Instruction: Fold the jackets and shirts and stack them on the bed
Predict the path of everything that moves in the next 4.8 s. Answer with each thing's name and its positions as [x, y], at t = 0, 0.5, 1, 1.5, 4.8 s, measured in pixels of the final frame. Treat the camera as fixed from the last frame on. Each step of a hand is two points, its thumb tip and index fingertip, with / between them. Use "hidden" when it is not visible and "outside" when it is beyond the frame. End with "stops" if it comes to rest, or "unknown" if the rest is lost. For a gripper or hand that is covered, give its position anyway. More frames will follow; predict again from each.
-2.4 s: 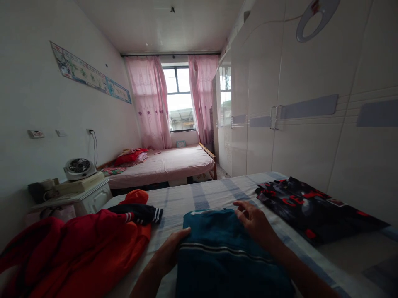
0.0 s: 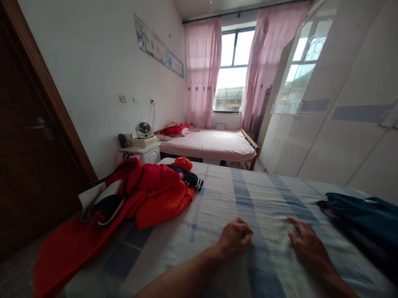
red, white and navy track jacket: [140, 182] [145, 181] [157, 172] [254, 220] [246, 278]
left hand: [248, 236]/[258, 237] [155, 169]/[152, 165] [159, 149]/[160, 153] outside [186, 209]/[182, 206]
right hand: [291, 230]/[288, 219] [290, 229]/[284, 221] [290, 230]/[281, 222] [287, 231]/[286, 228] outside/[397, 287]

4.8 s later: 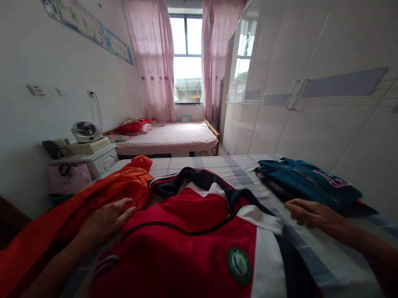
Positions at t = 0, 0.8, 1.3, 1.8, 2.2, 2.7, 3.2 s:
red, white and navy track jacket: [202, 244] [197, 224] [212, 217] [219, 217] [218, 221] [208, 219] [209, 223]
left hand: [138, 208]/[137, 206] [151, 183]/[152, 181] [166, 186]/[163, 180] [196, 221]/[203, 211] [195, 206]/[197, 214] [167, 173]/[165, 179] unknown
right hand: [288, 207]/[284, 208] [247, 164]/[244, 163] [273, 180]/[272, 178] [271, 182]/[270, 180] stops

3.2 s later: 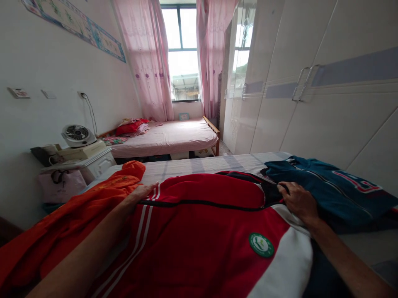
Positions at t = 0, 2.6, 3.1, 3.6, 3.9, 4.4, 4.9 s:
red, white and navy track jacket: [211, 236] [204, 226] [209, 218] [206, 217] [206, 224] [209, 222] [210, 224]
right hand: [280, 186]/[279, 185] [323, 221]/[308, 207] [314, 195]/[302, 185] [307, 206]/[303, 196] [289, 198]/[286, 186] [237, 194]/[235, 185] [234, 196]/[232, 186]

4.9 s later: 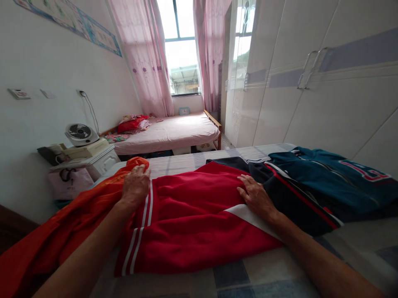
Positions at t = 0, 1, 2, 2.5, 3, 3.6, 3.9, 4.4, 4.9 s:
red, white and navy track jacket: [215, 215] [208, 208] [211, 212] [211, 211] [214, 218] [216, 218] [213, 218] [211, 215] [212, 215]
left hand: [150, 177]/[153, 172] [186, 220]/[183, 200] [186, 219]/[183, 199] [186, 218]/[183, 200] [183, 203]/[184, 197] [190, 193]/[197, 186] [165, 193]/[171, 183] [158, 227]/[164, 217] [184, 223]/[188, 221]
right hand: [238, 188]/[236, 178] [209, 161]/[210, 155] [262, 166]/[262, 165] [258, 139]/[262, 139] [265, 202]/[256, 195] [298, 230]/[275, 204] [298, 209]/[277, 196] [291, 205]/[280, 201] [297, 215]/[284, 210]

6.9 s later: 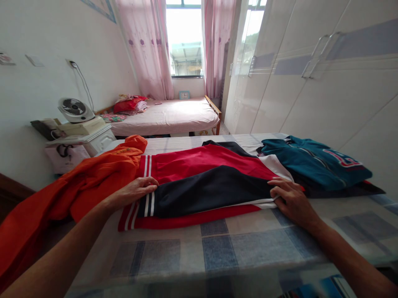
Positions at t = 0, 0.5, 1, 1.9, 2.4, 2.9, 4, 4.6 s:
left hand: [159, 186]/[158, 189] [183, 207]/[185, 190] [162, 160]/[164, 155] [154, 175]/[161, 172] [151, 167]/[155, 164] [174, 191]/[174, 177] [200, 162]/[199, 160] [210, 163]/[211, 162]
right hand: [277, 195]/[274, 198] [233, 195]/[228, 181] [234, 143]/[235, 142] [262, 165]/[261, 164] [247, 154]/[243, 155] [207, 159]/[206, 159] [221, 185]/[214, 180] [256, 161]/[254, 164]

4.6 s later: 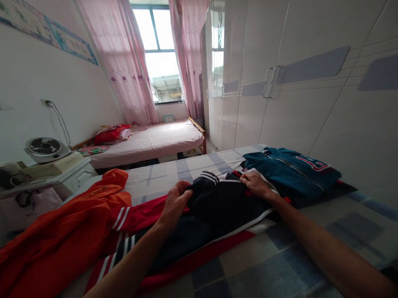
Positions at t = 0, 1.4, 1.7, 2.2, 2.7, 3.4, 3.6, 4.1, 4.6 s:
red, white and navy track jacket: [199, 219] [208, 218] [209, 217] [207, 216] [214, 201] [240, 204] [242, 204] [214, 183] [198, 208]
left hand: [193, 191]/[194, 189] [108, 255]/[104, 251] [103, 259]/[106, 261] [119, 238]/[125, 234] unknown
right hand: [240, 177]/[240, 180] [194, 204]/[190, 191] [183, 227]/[177, 216] [153, 235]/[152, 217] [208, 174]/[189, 173] [291, 206]/[287, 197] [280, 212]/[274, 199] [246, 190]/[238, 184] [213, 220]/[205, 215]

